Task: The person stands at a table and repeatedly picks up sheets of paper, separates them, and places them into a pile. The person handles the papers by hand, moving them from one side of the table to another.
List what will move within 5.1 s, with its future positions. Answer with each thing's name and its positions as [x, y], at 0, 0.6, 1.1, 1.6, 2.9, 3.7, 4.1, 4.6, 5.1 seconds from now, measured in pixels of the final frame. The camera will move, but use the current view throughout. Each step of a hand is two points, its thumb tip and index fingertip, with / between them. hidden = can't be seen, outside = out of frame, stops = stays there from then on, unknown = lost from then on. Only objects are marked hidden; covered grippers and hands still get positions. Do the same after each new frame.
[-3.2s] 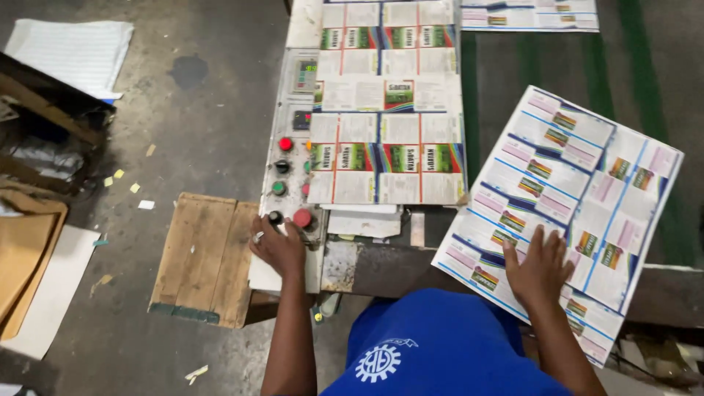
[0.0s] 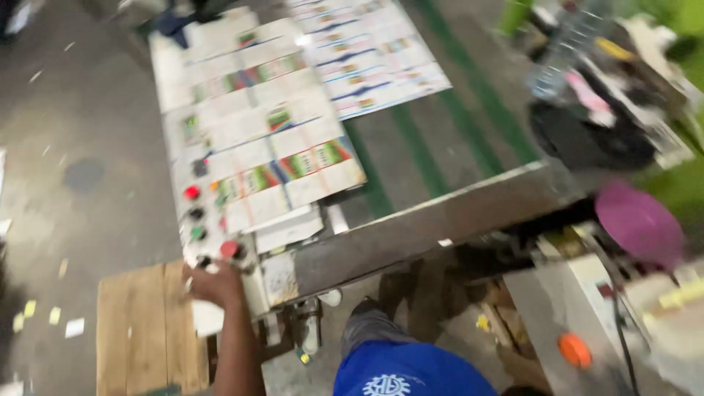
blue and pink printed sheet: hidden hidden [413, 150] [341, 169] [335, 195] [392, 159] [393, 115] [390, 89] [373, 77]
left hand: [214, 260]/[186, 262] [192, 276]/[165, 283] [213, 177]/[205, 152] [285, 168]/[306, 186] [204, 188]/[198, 180] [145, 206]/[147, 202] [154, 265]/[155, 261] [206, 290]/[191, 295] [198, 293]/[199, 299]

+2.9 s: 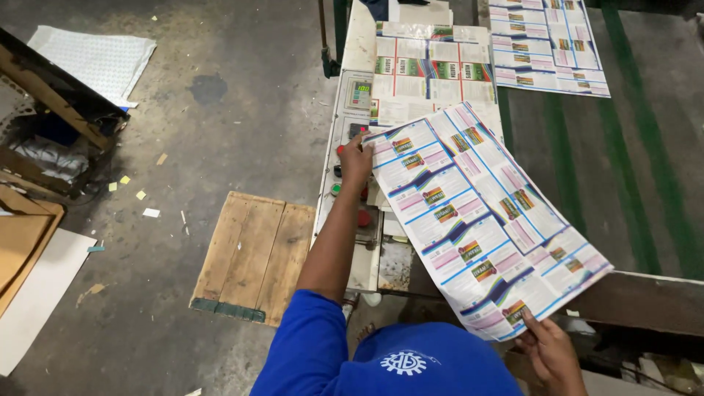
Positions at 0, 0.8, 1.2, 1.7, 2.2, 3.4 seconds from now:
blue and pink printed sheet: [482, 218] [538, 215] [571, 177] [576, 151] [564, 131] [555, 107]
left hand: [373, 146]/[372, 137] [327, 134]/[328, 132] [308, 186]/[308, 183] [326, 231]/[310, 227] [322, 230]/[315, 234] [321, 229]/[315, 237]
right hand: [527, 314]/[521, 314] [562, 316]/[555, 305] [571, 267]/[573, 255] [557, 212]/[557, 209] [533, 190]/[531, 186] [544, 162]/[534, 170]

